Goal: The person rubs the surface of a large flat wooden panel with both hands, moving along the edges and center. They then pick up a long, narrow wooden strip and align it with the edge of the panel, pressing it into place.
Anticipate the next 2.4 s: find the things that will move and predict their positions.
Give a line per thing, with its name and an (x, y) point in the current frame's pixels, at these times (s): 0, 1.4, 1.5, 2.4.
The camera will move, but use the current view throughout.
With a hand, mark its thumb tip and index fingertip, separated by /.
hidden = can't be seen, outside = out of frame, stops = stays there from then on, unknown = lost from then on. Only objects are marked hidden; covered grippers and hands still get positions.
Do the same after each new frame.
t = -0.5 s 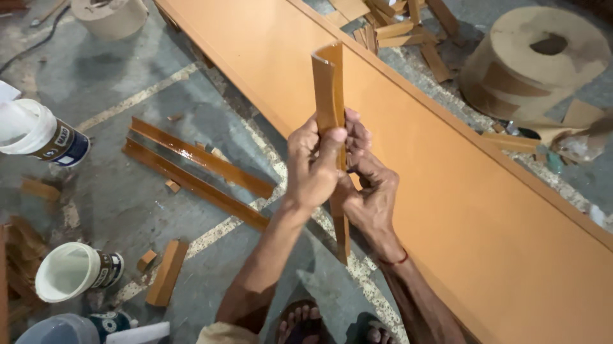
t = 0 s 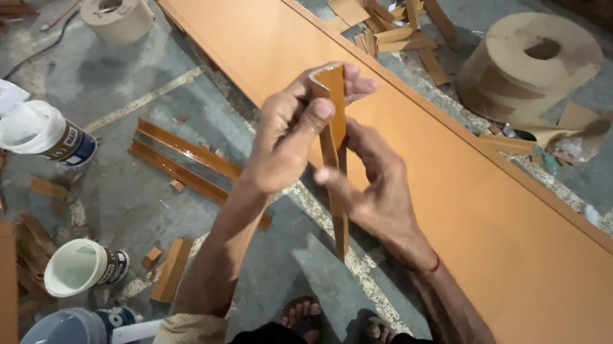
left hand: (328, 102)/(348, 79) (340, 77)/(360, 77) (345, 76)/(366, 76) (344, 167)/(352, 165)
right hand: (319, 178)/(337, 124) (331, 168)/(333, 156) (334, 162)/(337, 157) (336, 185)/(335, 171)

